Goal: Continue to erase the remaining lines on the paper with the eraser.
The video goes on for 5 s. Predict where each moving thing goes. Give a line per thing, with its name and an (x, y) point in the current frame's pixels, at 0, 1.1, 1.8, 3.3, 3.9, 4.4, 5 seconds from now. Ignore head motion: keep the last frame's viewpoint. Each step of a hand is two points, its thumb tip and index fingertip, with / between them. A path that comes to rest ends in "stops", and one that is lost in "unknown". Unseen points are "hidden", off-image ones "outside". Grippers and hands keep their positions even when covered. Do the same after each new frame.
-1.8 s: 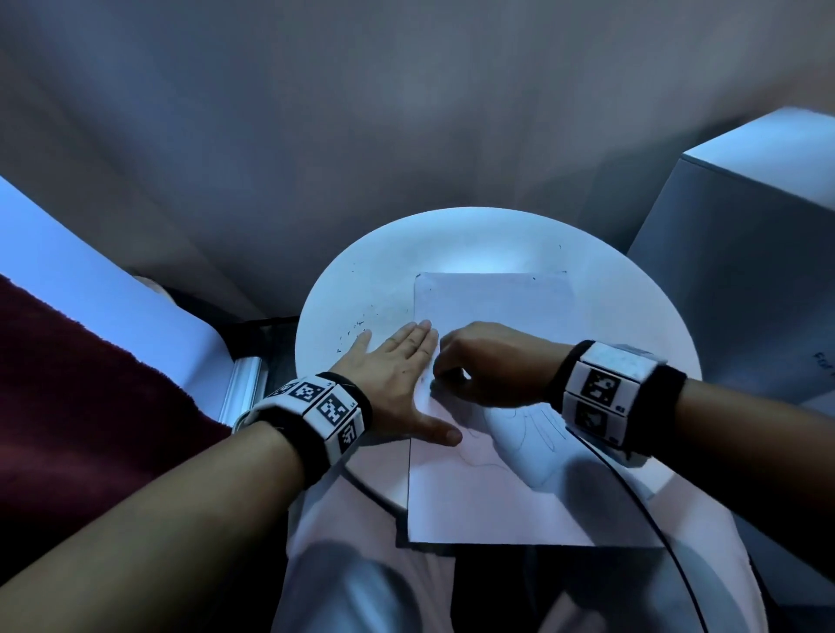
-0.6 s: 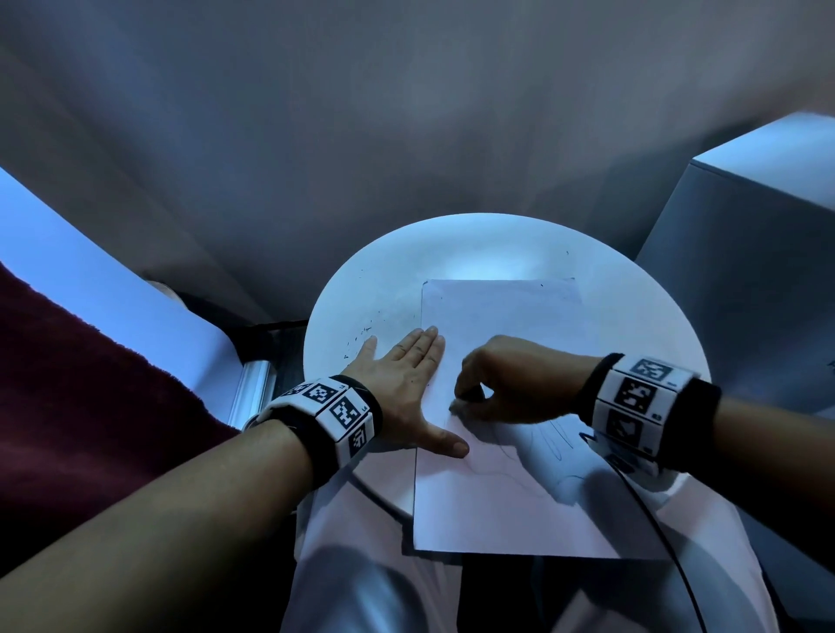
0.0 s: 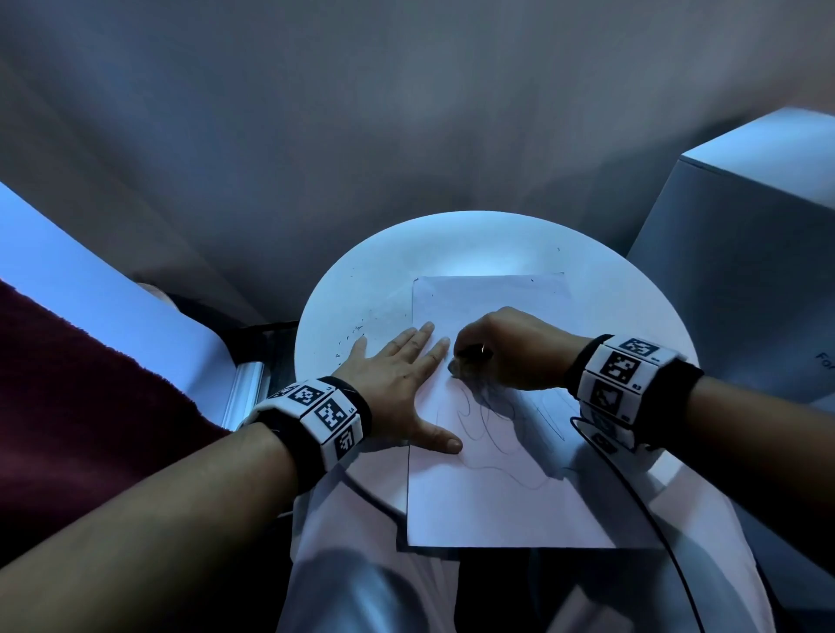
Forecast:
small eraser: (453, 367) (462, 405) (481, 349) hidden (482, 355) (479, 394) (484, 357)
left hand: (459, 445)/(444, 336) (459, 446)/(455, 343) (464, 441)/(455, 345) (489, 432)/(475, 321) stops
right hand: (453, 368)/(465, 370) (467, 408)/(484, 409) (478, 352)/(497, 356) (477, 395)/(486, 401) (485, 354)/(499, 358) (483, 394)/(501, 395) (488, 362)/(507, 364)

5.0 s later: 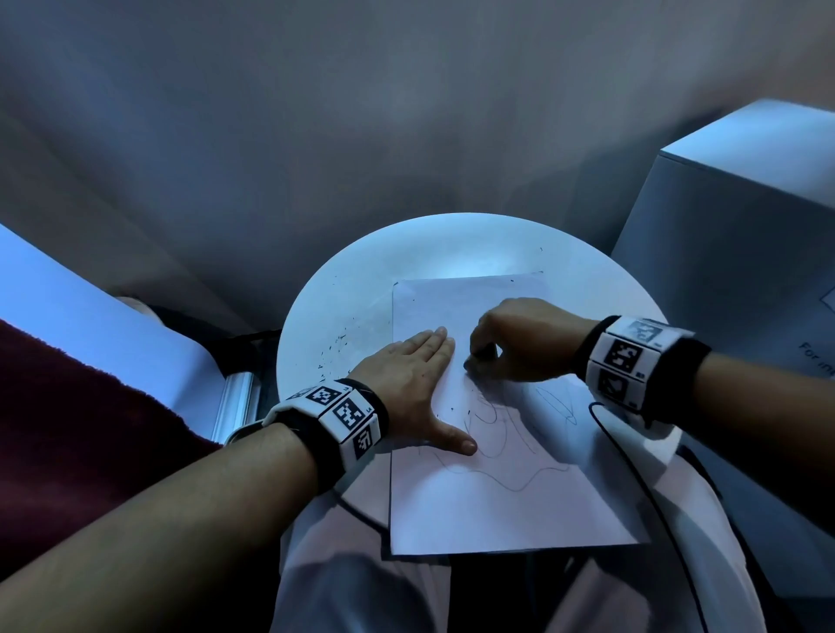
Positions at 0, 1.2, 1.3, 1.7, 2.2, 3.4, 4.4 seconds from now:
small eraser: (468, 363) (469, 375) (467, 368) (476, 360) (477, 386) (494, 400) hidden
left hand: (475, 443)/(454, 329) (483, 446)/(474, 336) (483, 446)/(474, 336) (482, 449)/(469, 337) (481, 455)/(468, 336) (483, 455)/(467, 336) (509, 449)/(499, 340)
right hand: (472, 368)/(492, 369) (476, 390)/(472, 388) (469, 370)/(470, 371) (478, 362)/(491, 365) (480, 383)/(499, 387) (502, 398)/(526, 401) (510, 404)/(518, 409)

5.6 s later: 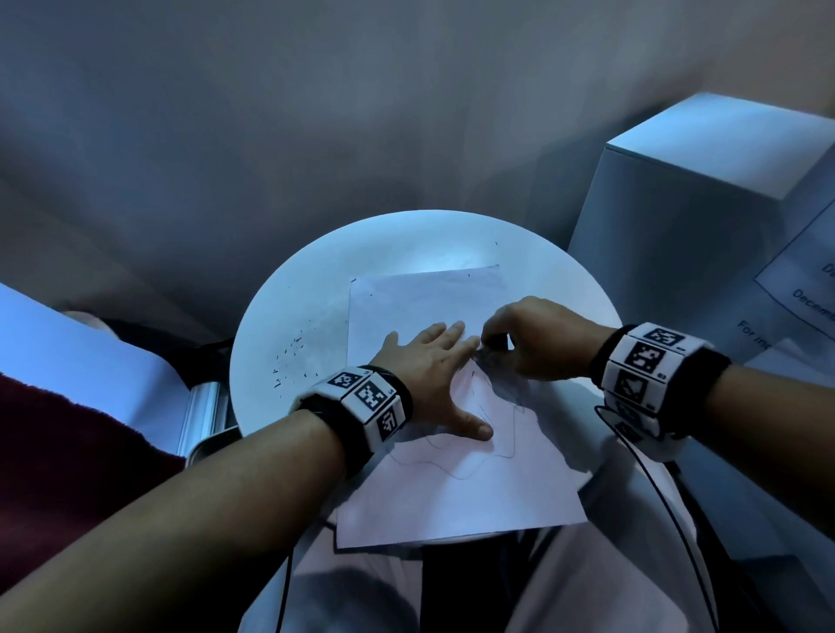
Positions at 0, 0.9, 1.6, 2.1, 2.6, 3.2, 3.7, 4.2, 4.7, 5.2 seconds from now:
small eraser: (480, 351) (481, 372) (494, 359) (498, 350) (495, 352) (508, 394) (505, 371) (495, 374) (511, 414) (516, 378)
left hand: (488, 432)/(474, 333) (487, 441)/(476, 332) (488, 441)/(474, 331) (500, 438)/(492, 334) stops
right hand: (484, 358)/(502, 363) (486, 377)/(505, 380) (496, 360)/(514, 364) (502, 355)/(506, 357) (500, 356)/(511, 358) (517, 399)/(534, 398) (509, 371)/(522, 370) (507, 375)/(518, 379) (521, 419)/(530, 417) (525, 386)/(545, 389)

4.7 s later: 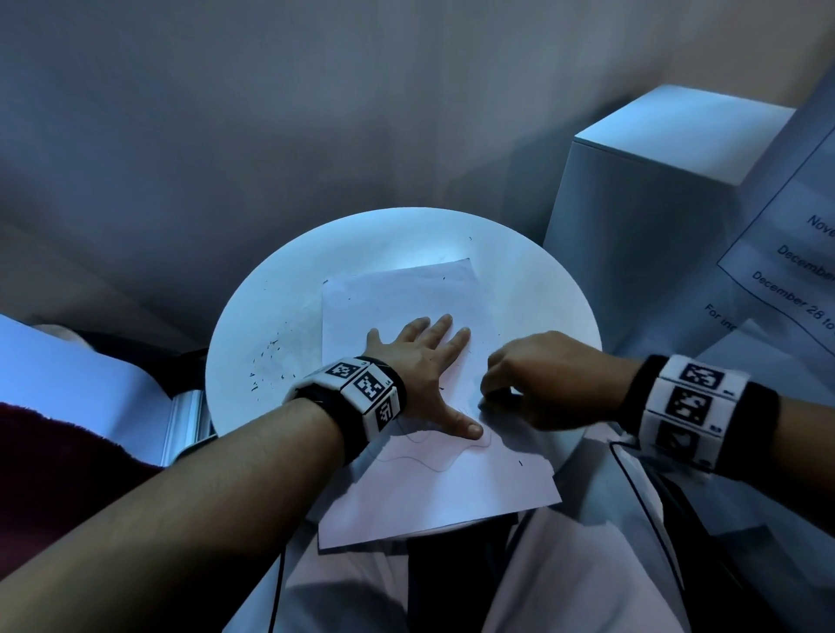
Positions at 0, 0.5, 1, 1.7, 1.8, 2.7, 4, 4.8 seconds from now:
small eraser: (484, 403) (488, 369) hidden hidden hidden (385, 379) (381, 418) (399, 382)
white sheet of paper with pencil lines: (416, 382) (416, 382) (416, 382) (419, 382) (418, 381) (435, 368) stops
left hand: (481, 432)/(464, 328) (480, 431)/(464, 327) (478, 429)/(464, 327) (449, 445)/(361, 372) (519, 446)/(452, 355) (401, 454)/(375, 347) (398, 462)/(372, 344) (408, 459)/(389, 340)
right hand: (493, 408)/(503, 406) (497, 376)/(517, 378) (477, 327)/(491, 339) (474, 326)/(482, 336) (473, 325)/(481, 332) (387, 382)/(400, 377) (382, 414)/(404, 413) (403, 384)/(419, 389)

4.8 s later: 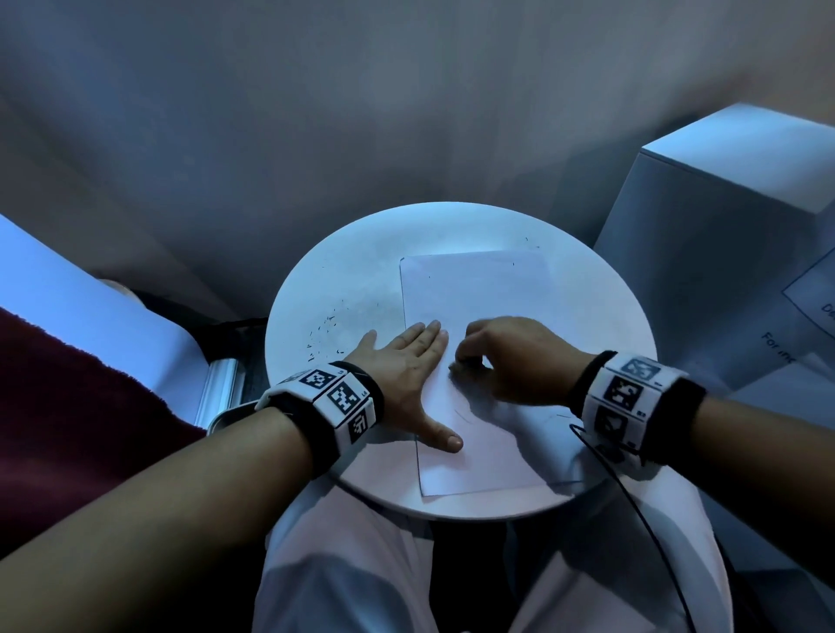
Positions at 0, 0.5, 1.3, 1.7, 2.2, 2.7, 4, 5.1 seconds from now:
small eraser: (454, 369) (454, 411) (469, 366) (469, 356) (467, 355) (457, 396) (461, 404) (472, 427)
right hand: (459, 372)/(472, 379) (457, 402)/(472, 409) (471, 364)/(488, 367) (474, 355)/(498, 356) (470, 356)/(477, 354) (457, 397)/(463, 400) (463, 406)/(477, 408) (476, 423)/(493, 423)

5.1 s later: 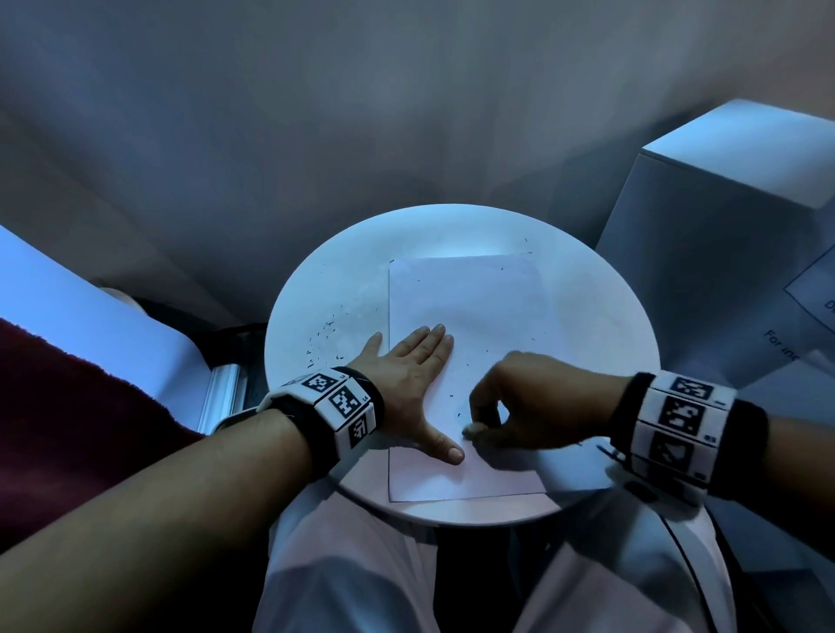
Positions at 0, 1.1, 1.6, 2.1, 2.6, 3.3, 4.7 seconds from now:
small eraser: (470, 432) (457, 380) (468, 362) (481, 386) (468, 456) (467, 439) (488, 420)
left hand: (460, 457)/(449, 334) (462, 452)/(451, 330) (458, 459)/(457, 334) (456, 463)/(468, 340) (455, 466)/(468, 341) (454, 467)/(467, 340) (469, 464)/(481, 345)
right hand: (473, 428)/(491, 427) (462, 380)/(469, 383) (464, 368)/(476, 372) (485, 386)/(506, 390) (480, 459)/(506, 462) (471, 444)/(499, 448) (493, 428)/(511, 429)

